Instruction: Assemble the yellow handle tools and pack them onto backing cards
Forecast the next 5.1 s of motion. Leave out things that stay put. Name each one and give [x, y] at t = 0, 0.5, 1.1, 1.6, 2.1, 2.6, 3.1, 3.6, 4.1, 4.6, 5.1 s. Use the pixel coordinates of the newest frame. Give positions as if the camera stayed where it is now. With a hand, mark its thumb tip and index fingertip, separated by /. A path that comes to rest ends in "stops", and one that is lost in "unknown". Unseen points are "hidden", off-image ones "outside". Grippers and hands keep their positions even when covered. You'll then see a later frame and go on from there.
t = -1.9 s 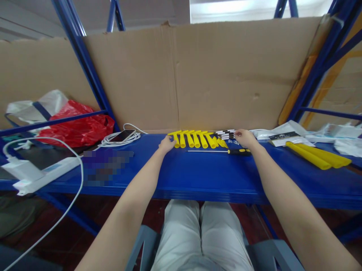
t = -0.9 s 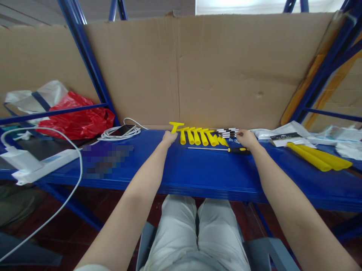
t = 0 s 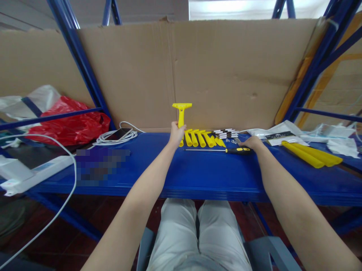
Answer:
yellow scraper handle: [181, 117] [183, 118] [184, 118] [184, 118] [178, 113] [189, 136] [185, 145] stops
metal scraper blade: [239, 142] [239, 142] [241, 142] [248, 133] [244, 132] [233, 124] [203, 136] [202, 141] [203, 140] stops
left hand: [183, 125]/[180, 123] [186, 127]/[182, 122] [186, 127]/[183, 122] [186, 127]/[183, 122] [182, 122]/[177, 116] [194, 139]/[195, 136] [196, 146]/[194, 144] [198, 146]/[196, 144] [199, 145]/[197, 144] [198, 145]/[198, 141] [197, 142]/[203, 136]
right hand: [235, 142]/[242, 141] [238, 144]/[243, 144] [241, 143]/[246, 140] [247, 134]/[248, 135] [248, 131]/[254, 128] [231, 128]/[233, 127] [203, 140]/[210, 140] [202, 144]/[208, 145] [198, 143]/[208, 144] [198, 141]/[209, 143] [205, 136]/[210, 140]

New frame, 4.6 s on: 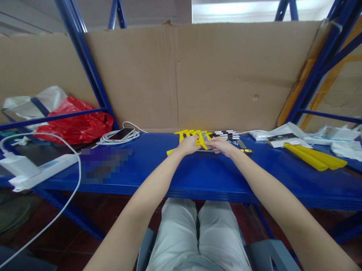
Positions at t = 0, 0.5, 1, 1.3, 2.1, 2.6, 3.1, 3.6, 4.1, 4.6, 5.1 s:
yellow blade clamp plate: [220, 143] [220, 143] [220, 143] [220, 143] [225, 138] [223, 138] [217, 137] [213, 140] [211, 142] stops
left hand: [200, 146]/[200, 142] [199, 143]/[204, 137] [200, 144]/[205, 138] [200, 145]/[205, 138] [201, 146]/[205, 139] [200, 146]/[205, 138] [201, 147]/[206, 139] [203, 147]/[205, 132] stops
right hand: [200, 142]/[210, 144] [206, 137]/[212, 141] [223, 146]/[226, 146] [226, 146]/[226, 145] [230, 135]/[229, 135] [225, 134]/[222, 133] [216, 135]/[215, 135] [208, 136]/[213, 139] [206, 138]/[214, 141] stops

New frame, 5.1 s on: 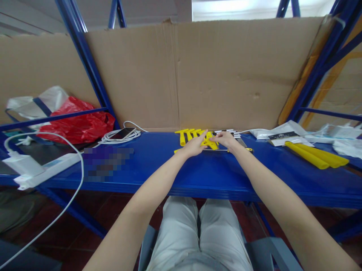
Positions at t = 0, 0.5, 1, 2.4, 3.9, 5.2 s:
left hand: [206, 147]/[206, 130] [206, 146]/[211, 138] [205, 145]/[208, 137] [208, 146]/[213, 140] [209, 150]/[214, 146] [208, 146]/[212, 142]
right hand: [207, 139]/[216, 139] [208, 139]/[211, 140] [211, 140]/[213, 141] [234, 143]/[229, 140] [219, 136]/[219, 137] [213, 136]/[214, 133]

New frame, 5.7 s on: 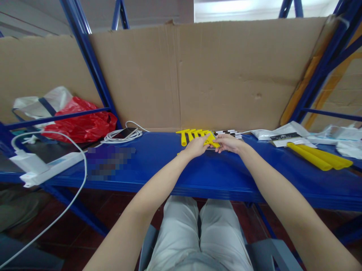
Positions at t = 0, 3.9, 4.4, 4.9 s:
yellow blade clamp plate: [213, 142] [204, 135] stops
left hand: [207, 145]/[210, 135] [205, 143]/[204, 141] stops
right hand: [210, 142]/[213, 140] [236, 141]/[235, 141] [206, 137]/[211, 137] [206, 137]/[212, 137]

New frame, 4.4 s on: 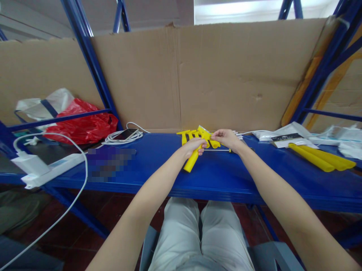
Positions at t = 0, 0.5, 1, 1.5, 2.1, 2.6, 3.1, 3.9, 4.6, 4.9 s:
yellow blade clamp plate: [206, 135] [206, 135] [206, 135] [207, 134] [203, 132] [195, 131] stops
black and yellow screwdriver: [230, 151] [230, 151] [230, 151] [230, 151] [230, 151] [230, 151] [230, 150] [231, 132] [254, 124] [252, 124]
left hand: [208, 143]/[205, 141] [208, 143]/[205, 141] [208, 143]/[205, 142] [207, 143]/[204, 141] [205, 140]/[202, 138] [199, 139]/[197, 136] [199, 139]/[198, 136] stops
right hand: [207, 138]/[212, 138] [207, 137]/[213, 138] [207, 138]/[214, 137] [209, 136]/[213, 136] [212, 134]/[213, 134] [235, 152]/[236, 149] [241, 154]/[240, 152] [242, 115]/[247, 123] [281, 112]/[283, 113] [278, 113]/[281, 114]

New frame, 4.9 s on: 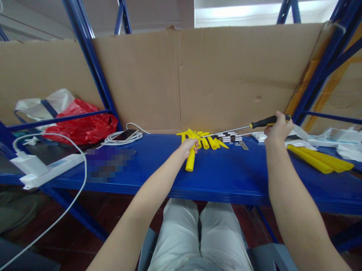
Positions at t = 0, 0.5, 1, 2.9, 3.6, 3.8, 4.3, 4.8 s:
black and yellow screwdriver: [251, 126] [251, 125] [251, 125] [241, 126] stops
right hand: [277, 115]/[279, 116] [276, 114]/[279, 116] [276, 115]/[278, 116] [273, 115]/[266, 119] [268, 108]/[260, 118] [271, 112]/[259, 117] [267, 112]/[266, 120] [272, 108]/[264, 112]

